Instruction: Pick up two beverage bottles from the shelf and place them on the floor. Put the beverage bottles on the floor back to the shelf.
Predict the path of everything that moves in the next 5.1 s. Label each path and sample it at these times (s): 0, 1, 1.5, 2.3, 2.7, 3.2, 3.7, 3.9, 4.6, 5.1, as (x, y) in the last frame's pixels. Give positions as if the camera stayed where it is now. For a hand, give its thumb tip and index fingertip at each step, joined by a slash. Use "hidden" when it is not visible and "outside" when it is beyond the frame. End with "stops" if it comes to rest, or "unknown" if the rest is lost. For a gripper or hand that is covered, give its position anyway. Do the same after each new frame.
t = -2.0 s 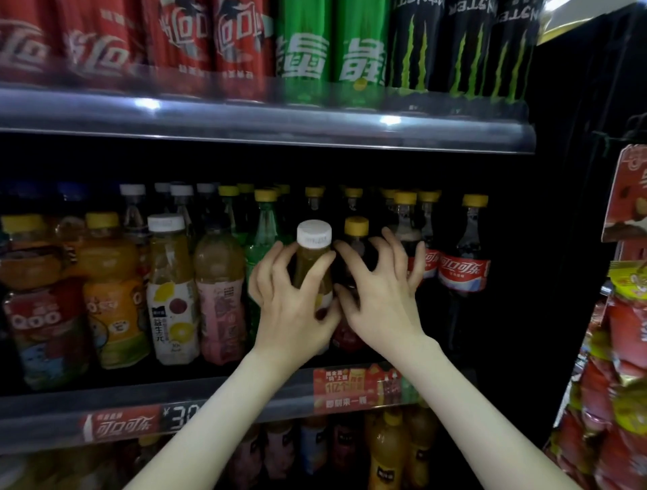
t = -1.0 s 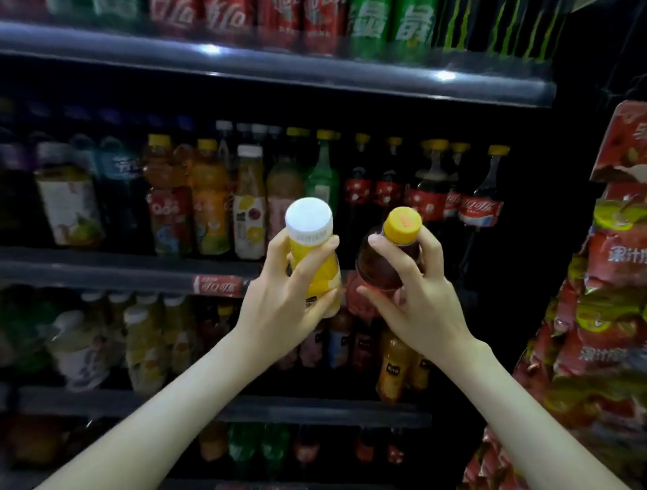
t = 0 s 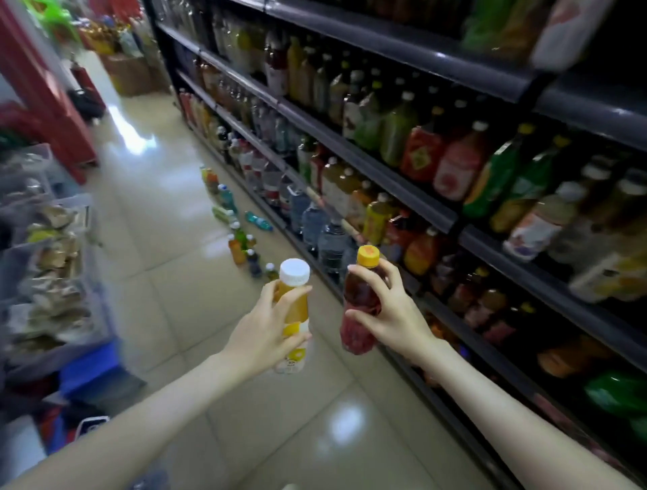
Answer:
yellow juice bottle with white cap: (293, 315) (222, 165) (258, 199) (268, 237) stops
dark red drink bottle with yellow cap: (362, 300) (257, 174) (274, 217) (275, 245) stops
teal soda bottle with blue cap: (259, 221) (259, 221) (259, 221) (259, 221) (259, 221) (251, 219) (238, 192) (232, 172) (238, 89) (293, 79)
left hand: (301, 325)/(300, 279) (225, 161)/(219, 131) (253, 197)/(261, 184) (263, 235)/(270, 231) (249, 213)/(256, 206) (226, 210)/(231, 203) (234, 192)/(240, 183) (227, 172)/(233, 166) (212, 91)/(228, 93) (260, 88)/(276, 91)
right hand: (343, 305)/(344, 260) (243, 166)/(255, 156) (262, 209)/(271, 206) (267, 240)/(277, 232) (255, 213)/(260, 204) (254, 225)/(255, 213) (240, 194)/(242, 181) (235, 173)/(234, 154) (217, 78)/(239, 82) (266, 64)/(291, 59)

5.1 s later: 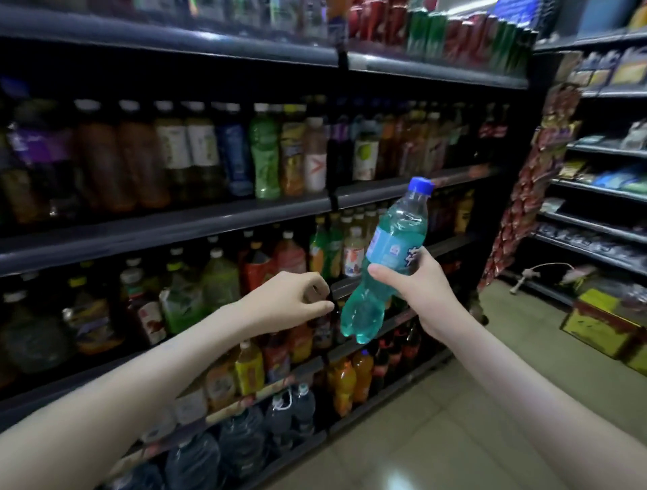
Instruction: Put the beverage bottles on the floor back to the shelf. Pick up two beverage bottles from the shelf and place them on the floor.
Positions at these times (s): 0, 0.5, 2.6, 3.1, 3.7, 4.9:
teal soda bottle with blue cap: (388, 261) (456, 166) hidden hidden hidden hidden
amber tea bottle with green and orange label: (365, 154) (365, 154) (283, 367) outside outside hidden
left hand: (335, 304)/(330, 295) (381, 178)/(374, 164) (302, 361)/(260, 350) outside unknown
right hand: (368, 270)/(384, 249) (436, 175)/(455, 158) (280, 350)/(269, 354) outside unknown

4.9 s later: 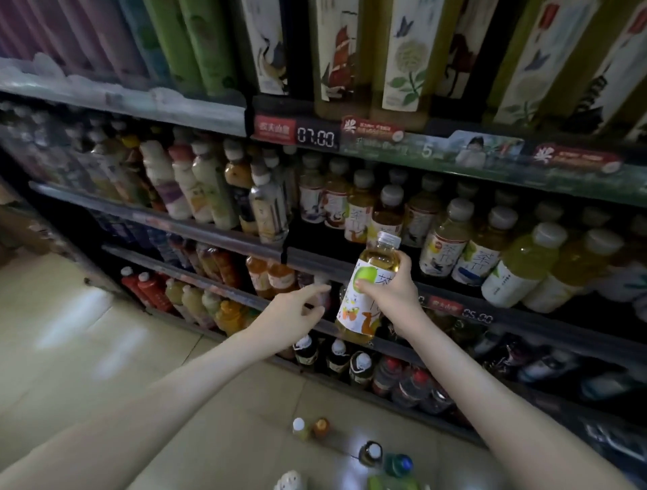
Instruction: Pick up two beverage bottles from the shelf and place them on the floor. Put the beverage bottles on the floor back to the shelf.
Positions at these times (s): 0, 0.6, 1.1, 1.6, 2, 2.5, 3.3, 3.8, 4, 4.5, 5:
amber tea bottle with green and orange label: (368, 290) (336, 243) (290, 233) (275, 224) (276, 226) (302, 223) (355, 228) (346, 226) (346, 226) hidden hidden
dark tea bottle with yellow and white label: (385, 215) (385, 215) (385, 215) (385, 215) (385, 215) (372, 219) (385, 223) (381, 220) (381, 220) hidden hidden
amber tea bottle with green and orange label: (359, 207) (359, 207) (359, 207) (348, 204) (347, 212) (356, 186) (356, 186) (356, 186) (356, 186) hidden hidden
left hand: (325, 303)/(332, 282) (334, 272)/(325, 245) (300, 251)/(292, 229) (285, 244)/(277, 218) (290, 247)/(280, 221) (308, 252)/(303, 220) (356, 253)/(345, 216) (393, 271)/(399, 234) (445, 290)/(465, 269) outside outside
right hand: (359, 281)/(390, 251) (321, 247)/(354, 221) (333, 236)/(352, 218) (349, 212)/(354, 172) (365, 232)/(355, 193) (373, 237)/(387, 196) (375, 238)/(403, 227) (434, 274)/(459, 245) (505, 300)/(528, 270) outside unknown

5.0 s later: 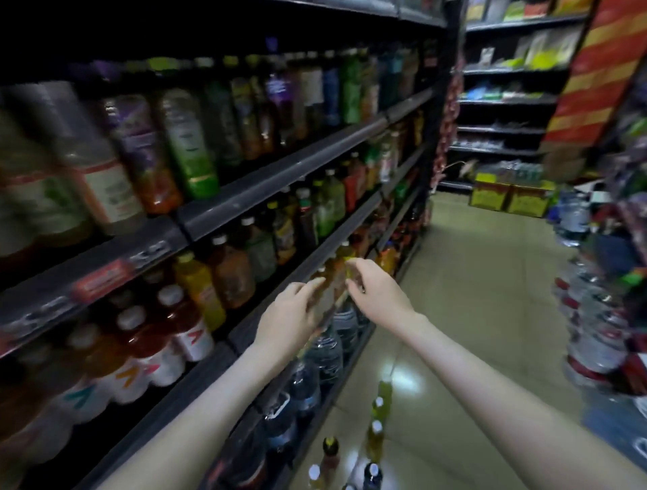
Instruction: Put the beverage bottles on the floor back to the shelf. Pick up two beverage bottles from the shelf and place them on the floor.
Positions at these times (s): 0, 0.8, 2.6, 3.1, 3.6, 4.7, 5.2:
pale tea bottle with red and purple label: (385, 162) (385, 162) (421, 172) (451, 232) (436, 309) outside outside
left hand: (320, 290)/(328, 266) (449, 172)/(448, 159) (433, 145)/(420, 140) unknown
right hand: (354, 273)/(350, 256) (476, 162)/(472, 147) (440, 166)/(423, 162) (478, 207)/(469, 220) (469, 285)/(452, 296) outside outside

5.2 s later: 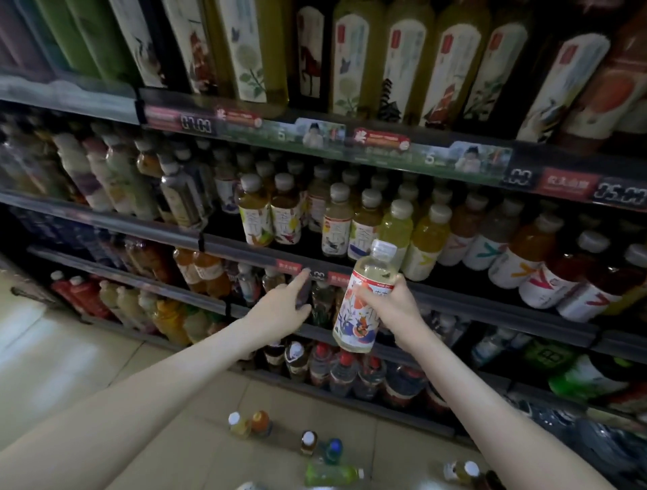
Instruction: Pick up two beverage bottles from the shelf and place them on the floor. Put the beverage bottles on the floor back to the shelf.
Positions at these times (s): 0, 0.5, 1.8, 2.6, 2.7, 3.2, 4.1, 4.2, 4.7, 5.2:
amber tea bottle with green and orange label: (256, 212) (256, 212) (232, 208) (253, 208) stops
pale tea bottle with red and purple label: (365, 298) (294, 243) (283, 237) (301, 244) (302, 246) (315, 254) (307, 253) (310, 254) (319, 254) (288, 256)
dark tea bottle with yellow and white label: (286, 210) (286, 210) (286, 210) (285, 208) (286, 210) (280, 230) (277, 212) (279, 212) (279, 200) (279, 200)
left hand: (307, 299)/(305, 259) (232, 220)/(232, 178) (233, 206)/(213, 173) (270, 208)/(284, 177) (272, 206)/(285, 177) (269, 248)/(271, 219) (276, 194)/(278, 178) (276, 198)/(277, 182) (284, 190)/(286, 173) (276, 236)/(287, 218)
right hand: (348, 285)/(367, 274) (280, 241)/(310, 226) (264, 237)/(304, 219) (284, 242)/(320, 226) (286, 246)/(321, 228) (298, 251)/(333, 237) (292, 252)/(326, 238) (295, 252)/(329, 239) (304, 250)/(339, 240) (279, 249)/(310, 241)

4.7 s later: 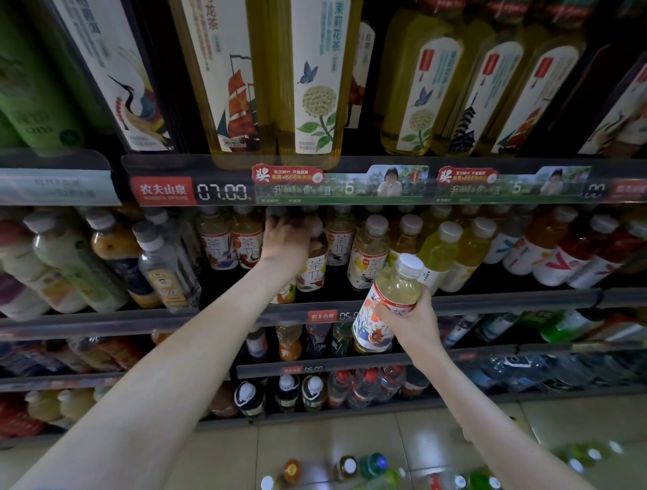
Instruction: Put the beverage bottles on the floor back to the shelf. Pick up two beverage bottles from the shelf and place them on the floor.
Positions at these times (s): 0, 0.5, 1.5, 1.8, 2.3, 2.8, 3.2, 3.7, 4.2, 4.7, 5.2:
pale tea bottle with red and purple label: (388, 305) (359, 319) (461, 298) (437, 288) (435, 301) (476, 304) (484, 298) (479, 305) (445, 296) (260, 292) (231, 290)
pale tea bottle with red-trimmed white label: (368, 253) (368, 253) (396, 274) (367, 281) (351, 284) (372, 259) (372, 253) stops
amber tea bottle with blue and white label: (404, 240) (404, 240) (404, 240) (404, 240) (404, 240) (404, 240) (402, 258) (406, 277) (415, 246) (404, 252) (404, 252)
left hand: (318, 238)/(309, 216) (337, 300)/(337, 273) (387, 269)/(374, 245) (362, 272)/(347, 252) (351, 279)/(340, 258) (376, 238)/(372, 237) (423, 236)/(426, 207) (411, 294)/(419, 268) (418, 275)/(428, 239) (260, 317)/(230, 280) (243, 297)/(224, 285)
right hand: (373, 307)/(401, 282) (350, 316)/(374, 294) (448, 297)/(466, 271) (424, 288)/(445, 263) (421, 297)/(449, 277) (464, 301)/(492, 280) (472, 298)/(497, 277) (466, 302)/(490, 285) (430, 294)/(455, 270) (241, 319)/(259, 276) (274, 262)/(292, 217)

